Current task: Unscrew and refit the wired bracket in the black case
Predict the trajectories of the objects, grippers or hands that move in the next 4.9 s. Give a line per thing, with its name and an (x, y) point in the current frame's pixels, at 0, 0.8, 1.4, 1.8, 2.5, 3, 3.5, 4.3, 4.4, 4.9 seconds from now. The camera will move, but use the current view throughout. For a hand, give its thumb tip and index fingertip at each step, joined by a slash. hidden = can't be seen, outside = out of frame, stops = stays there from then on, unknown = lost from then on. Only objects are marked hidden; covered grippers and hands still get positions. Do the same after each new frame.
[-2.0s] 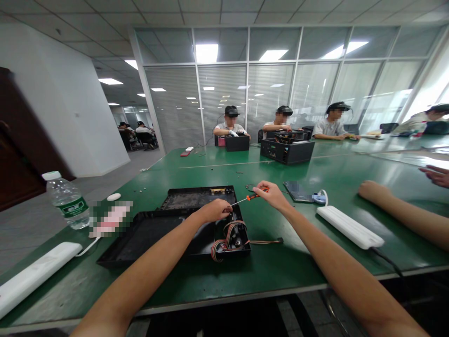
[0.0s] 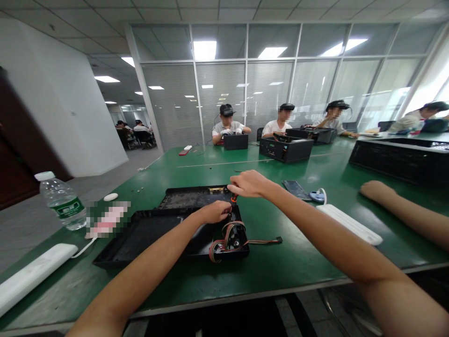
orange-handled screwdriver: (233, 199) (232, 199) (264, 183) (256, 174) (245, 294) (230, 227) (260, 200) (233, 207) (235, 204) (242, 193)
black case panel with wired bracket: (177, 236) (177, 236) (177, 236) (177, 236) (169, 255) (175, 226) (186, 204) stops
black case panel with gold strip: (196, 198) (196, 198) (196, 198) (196, 198) (195, 202) (190, 196) (181, 242) stops
left hand: (227, 216)/(229, 215) (226, 216)/(230, 216) (227, 209)/(230, 210) (208, 223)/(208, 225) (200, 216)/(199, 213) (198, 211)/(196, 209) (189, 270)/(185, 270) (200, 224)/(199, 213) (200, 224)/(199, 214) (233, 231)/(235, 224)
right hand: (231, 189)/(236, 187) (225, 188)/(231, 186) (278, 179)/(275, 186) (261, 184)/(259, 185) (239, 284)/(246, 276) (231, 226)/(230, 222) (261, 199)/(262, 199) (235, 211)/(234, 209) (236, 209)/(235, 205) (248, 200)/(247, 197)

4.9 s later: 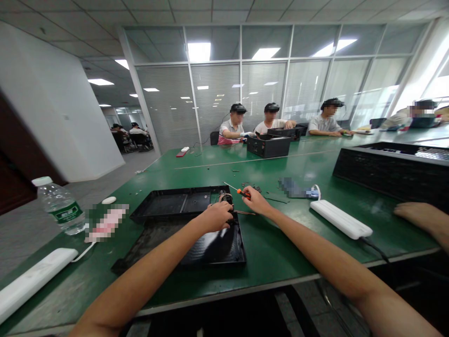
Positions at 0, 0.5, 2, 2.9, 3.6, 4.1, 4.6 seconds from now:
orange-handled screwdriver: (239, 191) (240, 189) (243, 183) (252, 195) (247, 203) (238, 205) (238, 205)
left hand: (231, 228)/(232, 221) (233, 229)/(232, 225) (235, 223)/(236, 226) (235, 222)/(237, 223) (235, 223)/(240, 215) (235, 223)/(235, 219) (235, 224)/(236, 218)
right hand: (245, 198)/(244, 195) (245, 197)/(244, 194) (249, 196)/(249, 189) (259, 179)/(261, 187) (253, 189)/(254, 193) (236, 197)/(237, 193) (232, 195)/(241, 195)

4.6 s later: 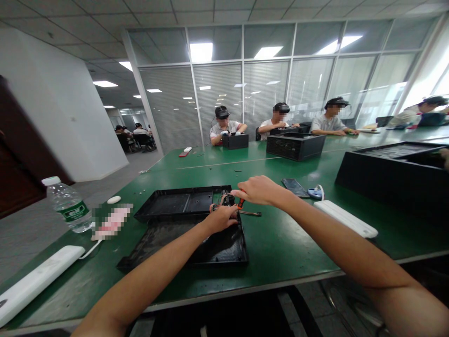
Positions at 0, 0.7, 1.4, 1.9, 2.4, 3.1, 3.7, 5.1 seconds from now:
orange-handled screwdriver: (240, 205) (266, 179) (246, 250) (241, 264) (240, 236) (238, 209) (237, 215) (250, 198)
black case panel with wired bracket: (185, 203) (185, 203) (186, 203) (185, 199) (172, 224) (183, 235) (178, 239) (177, 242)
black case panel with gold strip: (185, 241) (185, 241) (185, 241) (182, 239) (190, 219) (198, 196) (195, 201) (195, 201)
left hand: (237, 223)/(238, 218) (240, 221)/(243, 216) (202, 210)/(202, 199) (195, 208)/(199, 205) (189, 242)/(195, 237) (201, 218)/(203, 201) (202, 215)/(209, 210) (230, 217)/(232, 219)
right hand: (234, 195)/(244, 195) (279, 175)/(281, 182) (244, 245)/(245, 241) (238, 257)/(243, 257) unknown

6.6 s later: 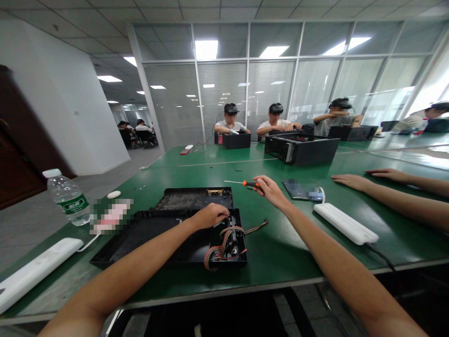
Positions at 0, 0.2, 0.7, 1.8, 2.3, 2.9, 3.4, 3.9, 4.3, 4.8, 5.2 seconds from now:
orange-handled screwdriver: (245, 183) (247, 189) (242, 204) (230, 204) (231, 203) (253, 188) (249, 188) (230, 232) (242, 300) (233, 244) (241, 216)
black case panel with wired bracket: (174, 239) (174, 239) (174, 239) (174, 239) (174, 239) (174, 239) (174, 239) (174, 239) (181, 247) (178, 228) (189, 196)
black case panel with gold strip: (194, 198) (194, 198) (194, 198) (194, 198) (194, 198) (194, 198) (194, 198) (194, 198) (195, 200) (189, 191) (177, 226)
left hand: (227, 217)/(229, 218) (227, 218)/(229, 221) (228, 220)/(230, 220) (228, 221)/(233, 217) (227, 221)/(233, 216) (227, 216)/(229, 217) (204, 223)/(205, 223) (198, 207)/(193, 209) (197, 214)/(196, 212) (193, 207)/(194, 205) (181, 252)/(179, 255)
right hand: (257, 181)/(253, 182) (258, 182)/(258, 186) (248, 191)/(249, 194) (219, 193)/(228, 189) (227, 193)/(234, 191) (265, 182)/(264, 188) (261, 183)/(261, 189) (233, 235)/(235, 231) (236, 287)/(244, 278) (230, 241)/(234, 237) (241, 213)/(234, 208)

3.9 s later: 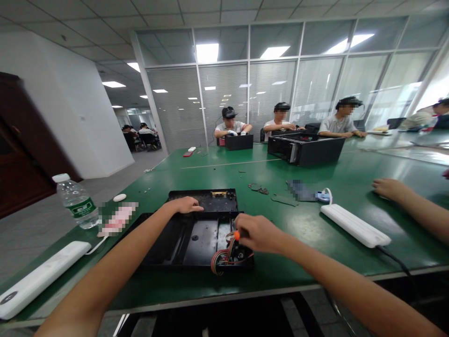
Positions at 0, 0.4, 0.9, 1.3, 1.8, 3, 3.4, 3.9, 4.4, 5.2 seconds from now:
orange-handled screwdriver: (237, 235) (251, 306) (240, 247) (248, 218) (249, 204) (251, 203) (255, 201) (255, 199) stops
black case panel with wired bracket: (182, 242) (188, 250) (184, 231) (195, 198) stops
black case panel with gold strip: (201, 201) (201, 203) (195, 194) (185, 230) (193, 236) stops
left hand: (203, 210)/(198, 211) (203, 216)/(201, 214) (199, 210)/(199, 208) (189, 256)/(187, 259) (205, 237)/(210, 213) (239, 224)/(237, 224) (238, 224)/(235, 225) (233, 229)/(241, 230) (245, 219)/(245, 218) (245, 221)/(244, 219)
right hand: (241, 238)/(242, 234) (245, 292)/(252, 283) (237, 244)/(241, 240) (247, 216)/(240, 210) (244, 208)/(240, 204) (248, 204)/(242, 199) (252, 202)/(246, 200) (253, 201)/(248, 200) (254, 200)/(248, 200) (252, 198)/(253, 201)

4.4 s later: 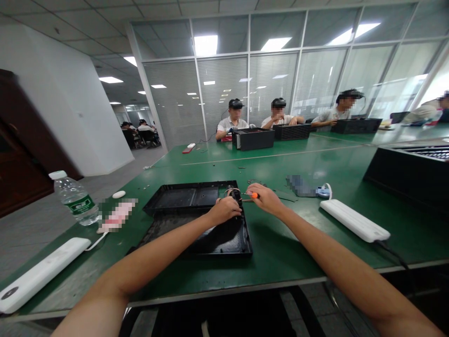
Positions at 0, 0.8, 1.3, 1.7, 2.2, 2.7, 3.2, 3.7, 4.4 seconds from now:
orange-handled screwdriver: (254, 195) (255, 193) (255, 192) (256, 193) (257, 192) (260, 189) (259, 184) (253, 198) (251, 200)
right hand: (251, 196)/(246, 196) (250, 193)/(251, 197) (250, 194)/(253, 197) (251, 193)/(254, 197) (252, 192)/(256, 197) (255, 190)/(260, 195) (264, 196)/(262, 189) (264, 180)/(262, 187) (258, 185)/(257, 189)

